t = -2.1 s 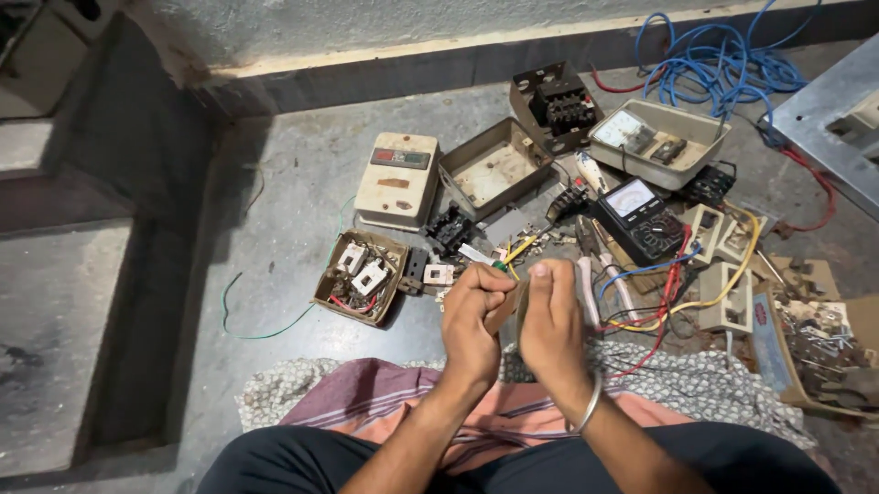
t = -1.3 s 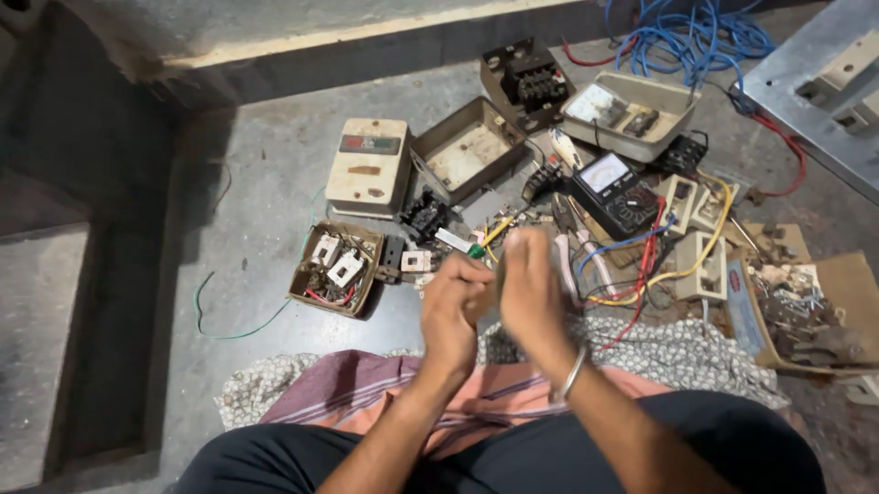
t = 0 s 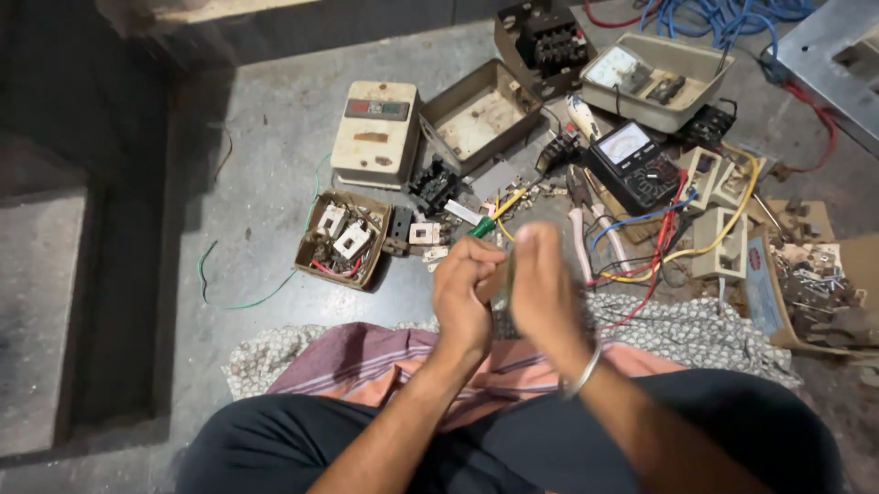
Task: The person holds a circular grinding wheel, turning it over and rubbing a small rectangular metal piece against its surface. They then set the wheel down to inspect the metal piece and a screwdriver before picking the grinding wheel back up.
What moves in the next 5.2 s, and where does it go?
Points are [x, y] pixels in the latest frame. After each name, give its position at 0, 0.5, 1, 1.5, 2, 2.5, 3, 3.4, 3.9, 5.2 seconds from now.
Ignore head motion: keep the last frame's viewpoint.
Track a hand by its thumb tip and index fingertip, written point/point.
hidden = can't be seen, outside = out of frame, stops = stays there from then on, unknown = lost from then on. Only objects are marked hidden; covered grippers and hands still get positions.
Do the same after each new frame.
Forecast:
green circular grinding wheel: [507, 284] [521, 258] [532, 244] [512, 269] [504, 280] [512, 286] [582, 229] [561, 260] [541, 248] [530, 235]
small rectangular metal piece: [490, 285] [503, 294] [511, 290] [494, 279] [486, 276] [496, 289] [505, 291] [487, 275] [491, 283] [487, 284]
left hand: [481, 263]/[498, 264] [493, 273]/[506, 281] [501, 270]/[515, 277] [480, 259]/[500, 264] [476, 258]/[494, 264] [488, 268]/[503, 272] [491, 275]/[510, 278] [456, 243]/[490, 258] [443, 242]/[488, 253] [441, 236]/[494, 260]
right hand: [527, 236]/[525, 236] [538, 213]/[530, 220] [552, 201]/[540, 205] [530, 226]/[529, 227] [524, 239]/[520, 244] [531, 249]/[527, 246] [591, 188]/[585, 182] [561, 222]/[569, 196] [529, 223]/[552, 202] [514, 219]/[539, 201]

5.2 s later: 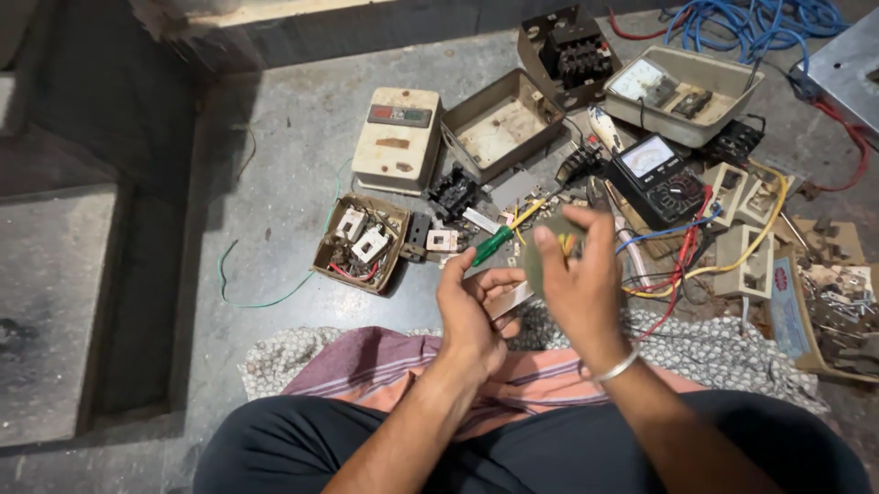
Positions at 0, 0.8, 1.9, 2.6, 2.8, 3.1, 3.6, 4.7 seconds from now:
green circular grinding wheel: [555, 252] [557, 249] [554, 264] [546, 282] [512, 304] [516, 309] [542, 281] [529, 291]
small rectangular metal piece: [510, 299] [511, 295] [506, 297] [501, 307] [479, 293] [483, 300] [508, 316] [495, 304]
left hand: [465, 249]/[517, 276] [470, 246]/[515, 274] [470, 245]/[514, 273] [466, 255]/[512, 281] [454, 256]/[495, 269] [456, 258]/[494, 275] [481, 271]/[502, 292] [473, 263]/[494, 281]
right hand: [540, 236]/[565, 219] [548, 230]/[574, 216] [543, 245]/[564, 229] [532, 257]/[558, 236] [500, 283]/[525, 258] [506, 285]/[530, 260] [530, 252]/[558, 234] [516, 265]/[542, 244]

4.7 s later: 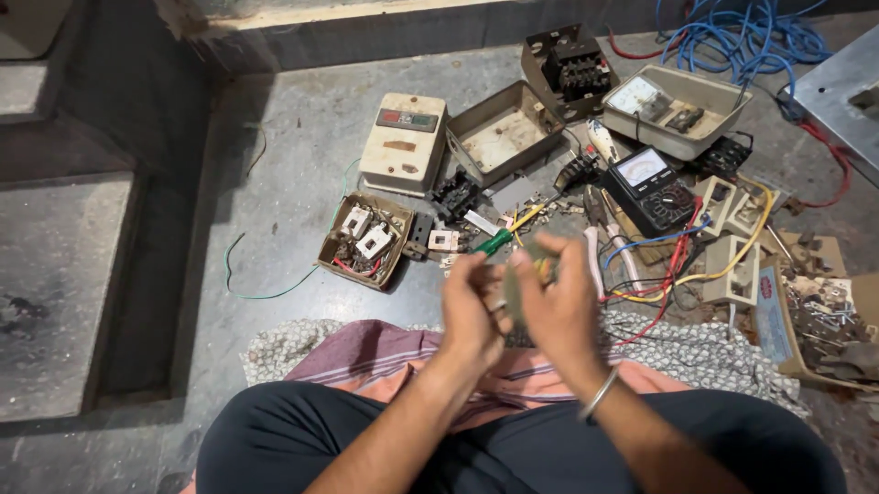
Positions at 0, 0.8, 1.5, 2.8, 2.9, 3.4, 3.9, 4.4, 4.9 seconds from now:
green circular grinding wheel: [527, 280] [531, 282] [529, 278] [524, 275] [547, 257] [513, 295] [548, 258] [513, 290] [537, 270]
small rectangular metal piece: [494, 295] [491, 291] [490, 277] [492, 291] [512, 304] [482, 284] [511, 301] [484, 267] [500, 296]
left hand: [475, 254]/[494, 273] [466, 252]/[498, 267] [460, 245]/[490, 258] [473, 250]/[496, 267] [489, 266]/[508, 280] [465, 250]/[494, 261] [486, 262]/[505, 277] [454, 244]/[481, 254] [480, 248]/[500, 266]
right hand: [517, 254]/[542, 236] [517, 257]/[543, 238] [518, 257]/[547, 237] [513, 251]/[544, 234] [535, 232]/[562, 221] [501, 270]/[527, 250] [535, 234]/[561, 221] [497, 269]/[525, 244] [523, 244]/[550, 229]

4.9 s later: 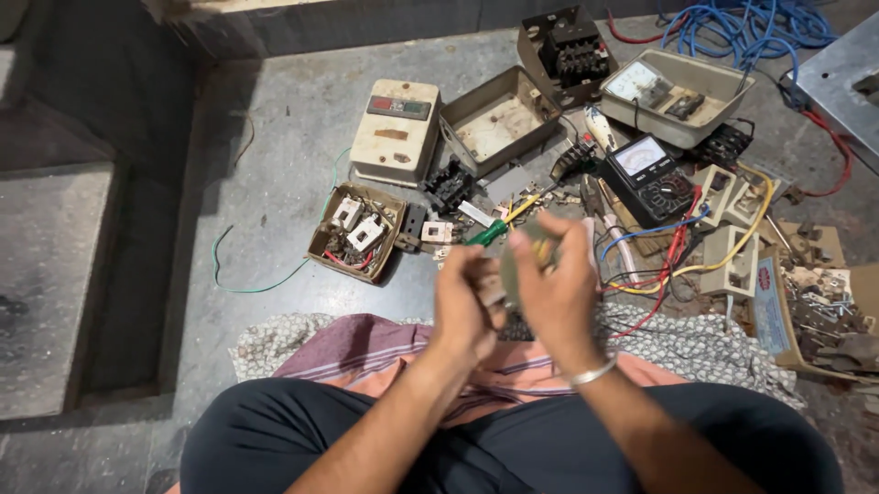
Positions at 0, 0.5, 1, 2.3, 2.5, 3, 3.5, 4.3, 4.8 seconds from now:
green circular grinding wheel: [527, 262] [526, 273] [540, 244] [549, 255] [531, 268] [522, 279] [515, 286] [516, 282] [527, 274]
small rectangular metal piece: [490, 290] [471, 253] [497, 287] [493, 275] [487, 267] stops
left hand: [469, 240]/[489, 258] [436, 217]/[473, 232] [472, 241]/[498, 257] [465, 234]/[499, 251] [460, 231]/[496, 242] stops
right hand: [513, 235]/[541, 219] [515, 252]/[537, 225] [528, 224]/[552, 201] [539, 231]/[563, 211] [521, 246]/[546, 222] [508, 262]/[533, 234] [500, 263]/[521, 235] [501, 264]/[515, 234] [511, 259]/[521, 231]

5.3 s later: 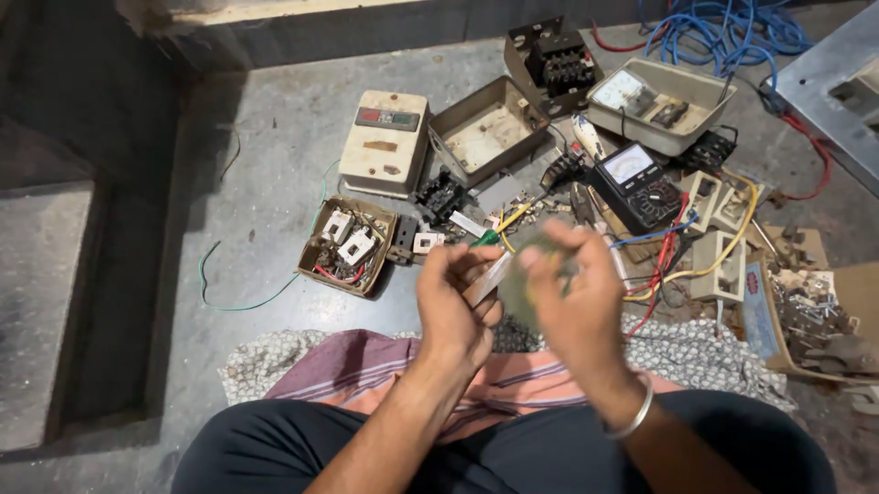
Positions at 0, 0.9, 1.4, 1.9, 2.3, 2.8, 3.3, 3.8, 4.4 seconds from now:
green circular grinding wheel: [537, 277] [538, 296] [546, 275] [542, 280] [538, 281] [535, 279] [557, 277] [542, 273] [534, 284]
small rectangular metal piece: [488, 280] [488, 288] [501, 306] [489, 286] [485, 275] [500, 321] [471, 281] [511, 329] [486, 308]
left hand: [455, 246]/[491, 256] [456, 252]/[495, 265] [479, 261]/[507, 275] [466, 243]/[491, 262] [455, 241]/[487, 259] [468, 244]/[506, 278] [404, 234]/[474, 257] [471, 262]/[509, 295] [437, 245]/[491, 279]
right hand: [531, 253]/[545, 229] [521, 273]/[539, 245] [534, 250]/[555, 226] [528, 256]/[549, 230] [523, 260]/[546, 232] [521, 257]/[540, 231] [545, 251]/[568, 227] [531, 248]/[551, 226] [520, 260]/[541, 234]

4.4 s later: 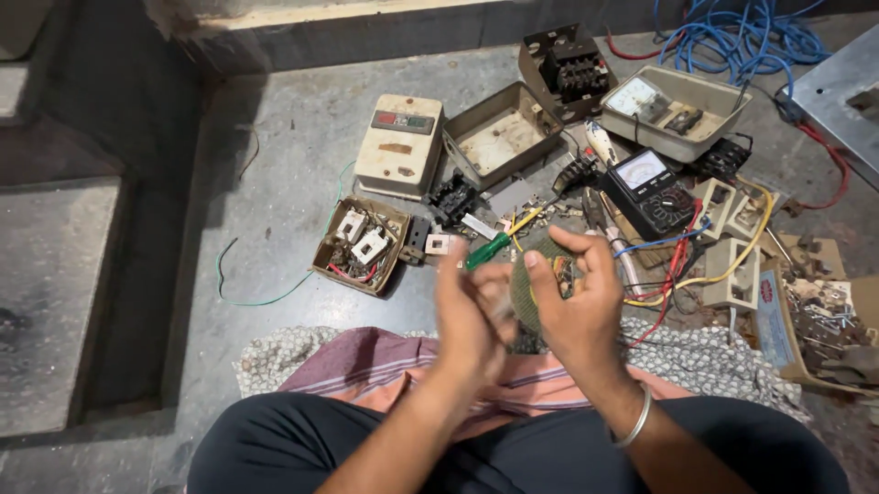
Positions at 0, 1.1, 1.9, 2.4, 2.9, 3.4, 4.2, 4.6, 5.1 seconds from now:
green circular grinding wheel: [547, 281] [544, 285] [545, 284] [550, 285] [544, 285] [550, 276] [538, 291] [531, 295] [545, 285]
small rectangular metal piece: [499, 305] [501, 306] [496, 286] [512, 319] [495, 283] [520, 319] [495, 304] [488, 298] [512, 332]
left hand: [452, 242]/[504, 276] [463, 239]/[516, 273] [445, 237]/[501, 263] [483, 246]/[513, 287] [449, 241]/[502, 259] [493, 258]/[525, 282] [458, 250]/[506, 275] [451, 254]/[498, 272] [477, 271]/[514, 302]
right hand: [534, 258]/[555, 232] [530, 261]/[550, 234] [534, 261]/[555, 235] [536, 259]/[554, 233] [532, 263]/[550, 236] [537, 253]/[558, 229] [526, 267]/[542, 242] [518, 275]/[533, 247] [534, 261]/[550, 236]

